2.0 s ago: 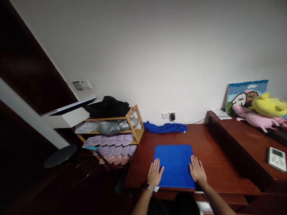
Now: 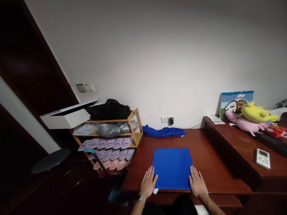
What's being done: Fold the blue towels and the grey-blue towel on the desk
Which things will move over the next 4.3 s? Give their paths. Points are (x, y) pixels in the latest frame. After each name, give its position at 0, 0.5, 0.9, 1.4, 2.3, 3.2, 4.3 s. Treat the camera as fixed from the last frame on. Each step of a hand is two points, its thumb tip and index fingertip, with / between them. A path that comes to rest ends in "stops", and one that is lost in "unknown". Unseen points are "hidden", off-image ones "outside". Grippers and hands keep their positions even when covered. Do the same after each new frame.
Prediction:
blue towel: (172, 168) (172, 168) (172, 168) (172, 168) (172, 168) (172, 168) (203, 161)
left hand: (157, 176)/(155, 166) (157, 177)/(154, 167) (155, 177)/(154, 166) (156, 171)/(156, 164) (147, 160)/(145, 154) (142, 160)/(142, 156) (141, 163)/(141, 159)
right hand: (189, 176)/(190, 167) (188, 173)/(190, 165) (183, 154)/(185, 149) (184, 154)/(185, 149) (184, 155)/(186, 150) (174, 176)/(176, 167) (191, 167)/(192, 159)

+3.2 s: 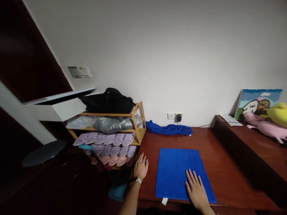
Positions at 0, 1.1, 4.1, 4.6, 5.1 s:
blue towel: (182, 172) (218, 167) (206, 138) stops
blue towel: (174, 130) (174, 130) (174, 130) (174, 130) (170, 134)
right hand: (185, 182)/(186, 171) (204, 172)/(204, 162) (188, 143)/(190, 138) (180, 143)/(179, 138) (178, 122)/(178, 123)

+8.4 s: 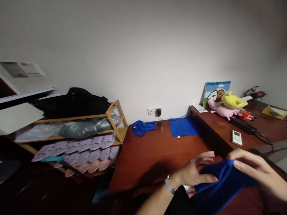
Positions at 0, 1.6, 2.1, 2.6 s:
blue towel: (222, 188) (185, 207) (167, 203) (162, 204)
left hand: (219, 186)/(214, 155) (177, 187)/(176, 193) (109, 168)/(108, 168) (80, 167)/(80, 165)
right hand: (233, 162)/(231, 162) outside/(192, 210) outside/(223, 212) (238, 193)/(240, 192)

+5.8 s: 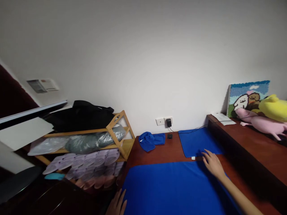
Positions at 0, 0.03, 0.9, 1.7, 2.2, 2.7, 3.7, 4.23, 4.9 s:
blue towel: (175, 188) (175, 188) (175, 188) (175, 188) (179, 192) (182, 196) (145, 207) (147, 203) outside
left hand: (124, 202)/(126, 190) (124, 202)/(126, 190) (136, 178)/(137, 171) (154, 172)/(155, 166) outside outside outside outside outside
right hand: (203, 158)/(201, 153) (206, 161)/(204, 156) (217, 170)/(215, 161) (219, 162)/(214, 157) (218, 161)/(216, 158) (220, 161)/(218, 162) (130, 165)/(129, 165) (130, 173)/(131, 172) (137, 194)/(140, 192)

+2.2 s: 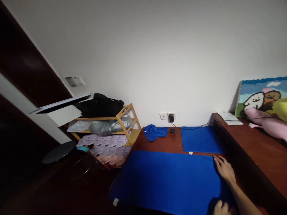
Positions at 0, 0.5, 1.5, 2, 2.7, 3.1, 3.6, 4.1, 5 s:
blue towel: (173, 179) (173, 181) (142, 183) (144, 181) (138, 193) (133, 194) outside outside outside
left hand: outside (216, 212)/(215, 208) (104, 202)/(107, 199) (110, 202)/(113, 200) (107, 203)/(109, 202) (81, 196)/(85, 195) (95, 187)/(100, 182) (94, 196)/(99, 188) outside
right hand: (215, 159)/(214, 156) (216, 159)/(215, 160) (133, 149)/(132, 149) (134, 156)/(134, 155) (131, 168)/(134, 168) (159, 167)/(160, 160) (188, 196)/(188, 181) (210, 197)/(209, 182) outside/(252, 194)

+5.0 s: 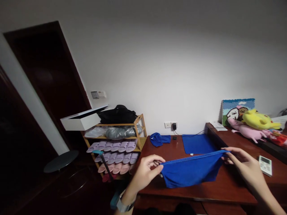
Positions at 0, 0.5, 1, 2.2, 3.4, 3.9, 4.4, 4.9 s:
blue towel: (192, 171) (187, 178) (182, 180) (171, 176) stops
left hand: (163, 164)/(164, 161) (156, 152)/(158, 151) (150, 161)/(150, 161) (143, 183)/(145, 181) (157, 175)/(155, 167) (176, 160)/(176, 155) (160, 159)/(159, 154) (170, 158)/(169, 152)
right hand: (225, 153)/(223, 149) (210, 157)/(209, 156) (217, 163)/(217, 162) (182, 172)/(180, 164) (181, 160)/(184, 155) stops

